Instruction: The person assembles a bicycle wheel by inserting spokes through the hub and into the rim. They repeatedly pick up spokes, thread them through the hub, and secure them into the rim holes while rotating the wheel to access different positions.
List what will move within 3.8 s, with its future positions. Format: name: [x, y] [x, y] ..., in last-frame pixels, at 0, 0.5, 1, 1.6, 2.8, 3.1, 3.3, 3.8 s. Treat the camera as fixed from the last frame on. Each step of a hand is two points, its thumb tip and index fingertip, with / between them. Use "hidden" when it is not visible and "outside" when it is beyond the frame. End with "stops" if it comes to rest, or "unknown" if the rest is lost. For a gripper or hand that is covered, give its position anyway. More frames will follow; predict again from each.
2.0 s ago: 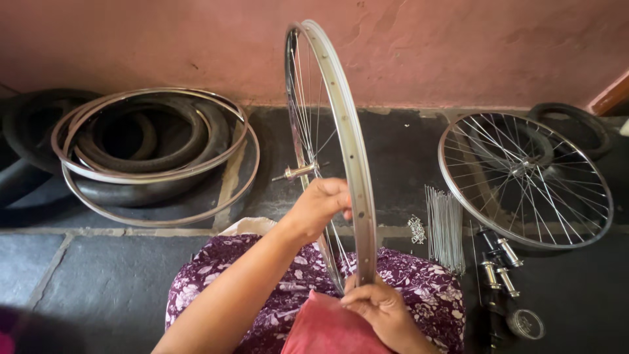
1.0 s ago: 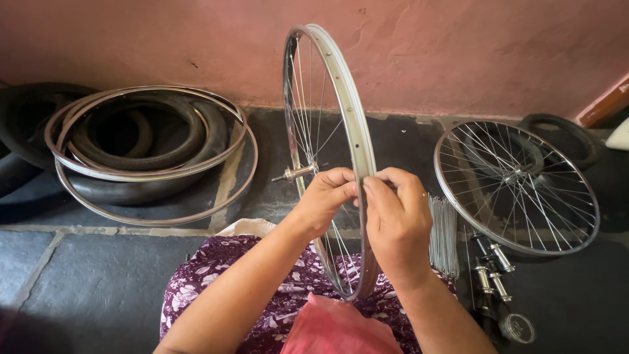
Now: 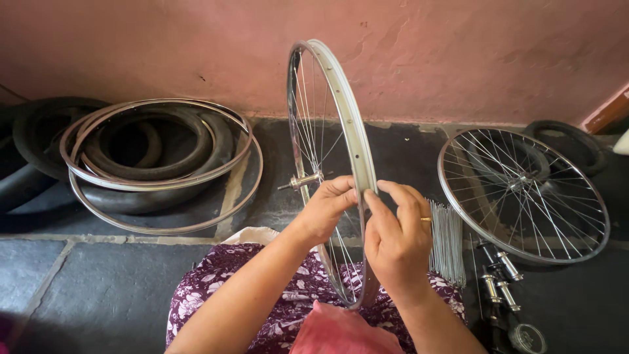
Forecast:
partly laced silver bicycle wheel: [324, 177] [323, 177] [321, 177] [320, 179] [287, 157] [298, 166] [298, 175] [298, 159]
left hand: [359, 194]/[368, 187] [357, 192]/[370, 188] [357, 192]/[369, 195] [350, 203]/[360, 196] [234, 146]/[229, 107] [265, 171]/[261, 126] [266, 203]/[259, 150] [210, 193]/[202, 134]
right hand: [376, 211]/[369, 191] [376, 215]/[369, 194] [366, 250]/[380, 226] [349, 282]/[373, 263] [281, 314]/[273, 290] [294, 280]/[292, 273] [305, 256]/[301, 265] [324, 251]/[328, 254]

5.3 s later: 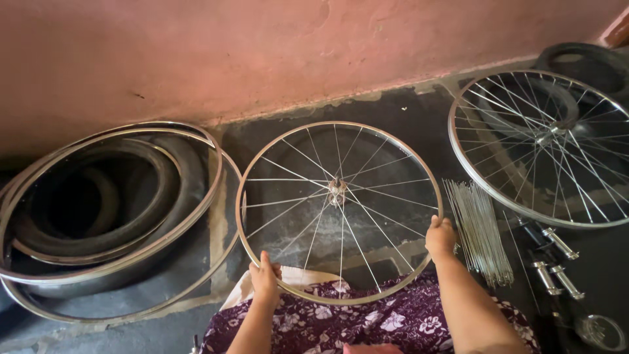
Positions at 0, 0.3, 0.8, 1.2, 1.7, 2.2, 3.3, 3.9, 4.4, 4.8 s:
partly laced silver bicycle wheel: [337, 195] [340, 188] [345, 192] [347, 194] [344, 186] [349, 192] [357, 179] [387, 186] [336, 213] [314, 186]
left hand: [265, 251]/[265, 258] [265, 246]/[266, 249] [275, 249]/[274, 255] [277, 251]/[273, 255] [274, 247]/[272, 251] [283, 252]/[278, 257] [305, 260]/[295, 246] [367, 310]/[386, 310] [253, 213]/[262, 174] [269, 96]/[227, 29]
right hand: [433, 209]/[435, 220] [444, 205]/[444, 213] [442, 210]/[445, 216] [441, 212]/[437, 227] [455, 203]/[442, 214] [448, 209]/[446, 226] [461, 182]/[467, 191] [372, 131]/[388, 82] [294, 153]/[335, 76] [375, 195]/[382, 173]

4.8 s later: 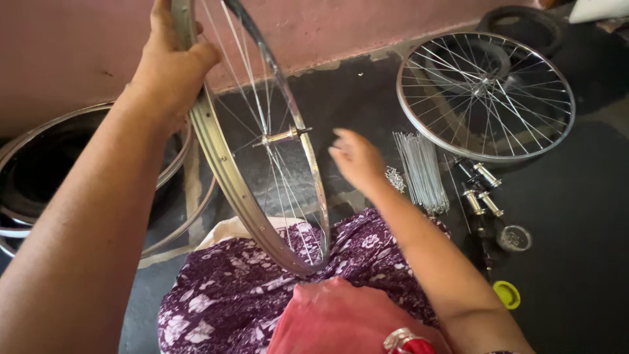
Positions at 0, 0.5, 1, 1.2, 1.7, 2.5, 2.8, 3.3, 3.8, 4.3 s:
partly laced silver bicycle wheel: [267, 136] [268, 137] [270, 138] [275, 139] [281, 139] [293, 141] [295, 145] [284, 154] stops
thin steel spoke: hidden hidden hidden hidden hidden [367, 136] [360, 146] [349, 156] [202, 183] [228, 183]
left hand: [214, 50]/outside [222, 44]/outside [224, 56]/outside [233, 65]/outside [246, 65]/outside [271, 82]/outside [248, 79]/[210, 14] [283, 177]/[283, 172] [115, 211]/[119, 213] [157, 203]/[163, 201]
right hand: [331, 150]/[338, 130] [409, 192]/[421, 192] [419, 197]/[426, 196] [416, 191]/[428, 190] [423, 183]/[432, 187] [341, 138]/[345, 135] [331, 160]/[333, 155] [316, 171]/[320, 163] [317, 171]/[326, 149] [316, 171]/[324, 150]

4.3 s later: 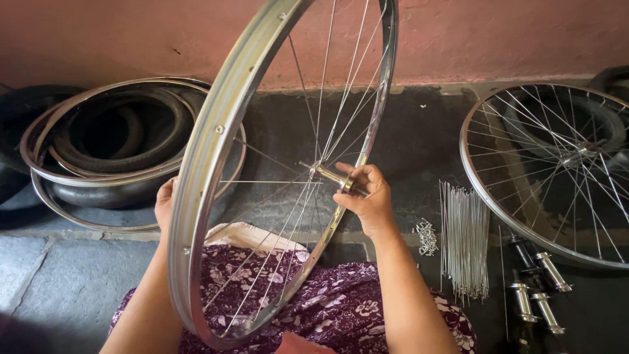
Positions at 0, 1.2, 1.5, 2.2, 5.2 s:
thin steel spoke: [251, 182] [307, 178] [307, 179] [427, 201] [494, 166]
left hand: [178, 182]/[184, 181] [268, 183]/[272, 179] [200, 54]/[215, 76] [303, 5]/outside unknown
right hand: [337, 197]/[352, 177] [338, 199]/[354, 179] [340, 197]/[354, 177] [463, 212]/[463, 207] [508, 206]/[499, 202]

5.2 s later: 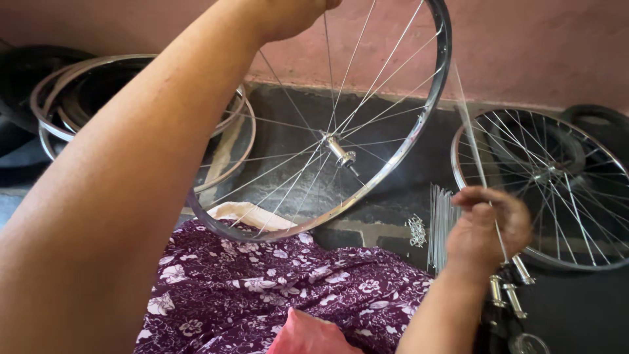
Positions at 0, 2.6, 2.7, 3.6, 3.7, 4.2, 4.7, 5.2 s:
partly laced silver bicycle wheel: hidden hidden hidden [309, 133] [308, 133] [302, 147] [322, 150] [302, 160]
thin steel spoke: [481, 169] [395, 184] [395, 184] [364, 197] [363, 196] [351, 182] [344, 155] [328, 173]
right hand: [489, 203]/[481, 201] [460, 204]/[429, 202] [460, 203]/[428, 202] [379, 218]/[376, 209] [378, 217]/[375, 211] [371, 198]/[368, 196] [342, 165]/[355, 155] [325, 189]/[336, 174]

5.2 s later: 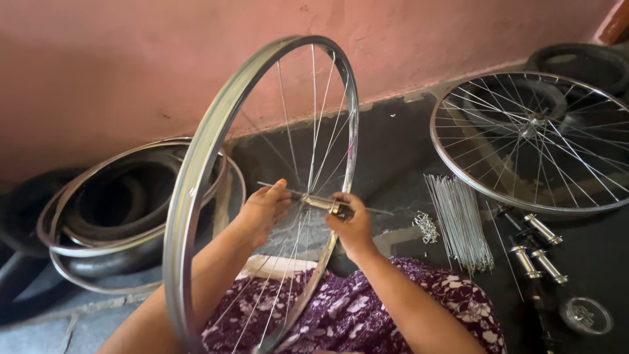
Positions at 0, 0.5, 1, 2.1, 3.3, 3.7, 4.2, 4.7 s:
partly laced silver bicycle wheel: [295, 197] [282, 207] [278, 202] [297, 204] [330, 175] [317, 179] [317, 181] [327, 180]
thin steel spoke: [324, 200] [248, 193] [254, 157] [247, 196] hidden hidden [317, 148] [325, 134]
left hand: [280, 185]/[285, 190] [203, 174]/[209, 173] [228, 110]/[211, 108] [181, 163]/[212, 149] [291, 82]/[269, 73] [299, 66]/[308, 35] [281, 61]/[281, 59] [320, 52]/[314, 58]
right hand: [326, 217]/[333, 198] [313, 234]/[319, 211] [312, 230]/[321, 203] [322, 216]/[319, 213] [351, 216]/[341, 214] [321, 222]/[325, 218] [328, 187]/[317, 185] [342, 163]/[324, 150]

